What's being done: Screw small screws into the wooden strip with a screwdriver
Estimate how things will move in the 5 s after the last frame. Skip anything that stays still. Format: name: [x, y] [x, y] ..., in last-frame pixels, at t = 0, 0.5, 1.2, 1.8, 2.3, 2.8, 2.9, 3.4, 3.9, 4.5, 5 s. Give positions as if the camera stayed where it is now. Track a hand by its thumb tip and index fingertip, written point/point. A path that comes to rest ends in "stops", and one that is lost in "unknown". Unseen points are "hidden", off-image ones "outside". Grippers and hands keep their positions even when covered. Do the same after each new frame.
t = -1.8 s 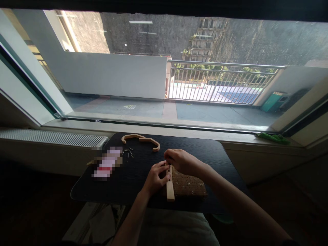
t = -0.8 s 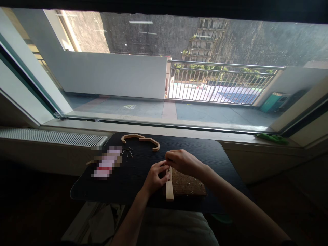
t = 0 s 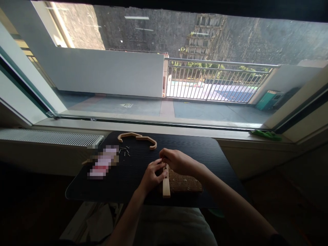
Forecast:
right hand: [164, 159]/[160, 159] [163, 158]/[161, 158] [163, 158]/[161, 158] [161, 157]/[163, 158] [165, 158]/[159, 158] [161, 158]/[157, 158] [162, 157]/[158, 158] [161, 157]/[158, 158] [160, 157]/[158, 156] [160, 159]/[161, 157] [160, 159]/[168, 161]

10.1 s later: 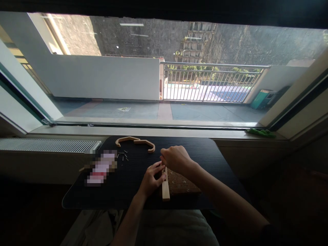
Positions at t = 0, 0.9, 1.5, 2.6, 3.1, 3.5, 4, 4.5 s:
right hand: [162, 155]/[165, 158] [161, 164]/[158, 165] [160, 161]/[159, 163] [158, 158]/[163, 160] [161, 163]/[157, 164] [160, 162]/[157, 164] [160, 162]/[160, 161] [160, 162]/[161, 165]

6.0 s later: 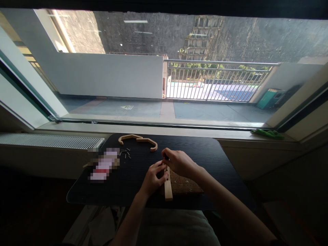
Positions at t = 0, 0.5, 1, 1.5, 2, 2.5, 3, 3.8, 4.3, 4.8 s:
right hand: [164, 161]/[163, 158] [163, 161]/[161, 160] [165, 160]/[160, 154] [163, 162]/[161, 160] [162, 163]/[164, 161] [164, 162]/[159, 152] [165, 160]/[160, 157] [163, 159]/[163, 158] [164, 157]/[162, 160] [163, 158]/[162, 161]

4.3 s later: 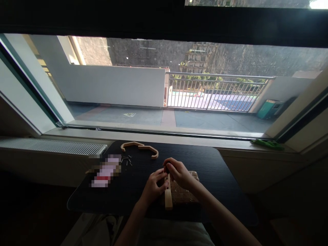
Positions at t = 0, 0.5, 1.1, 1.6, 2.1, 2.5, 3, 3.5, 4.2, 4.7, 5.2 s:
right hand: [166, 164]/[163, 167] [164, 166]/[163, 168] [164, 167]/[163, 169] [160, 169]/[165, 170] [163, 170]/[163, 170] stops

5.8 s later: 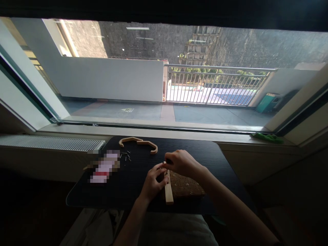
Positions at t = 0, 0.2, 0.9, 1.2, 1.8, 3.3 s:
right hand: [163, 165]/[168, 165] [163, 165]/[169, 165] [163, 161]/[169, 164] [165, 161]/[167, 158] [163, 166]/[162, 166] [165, 162]/[160, 163]

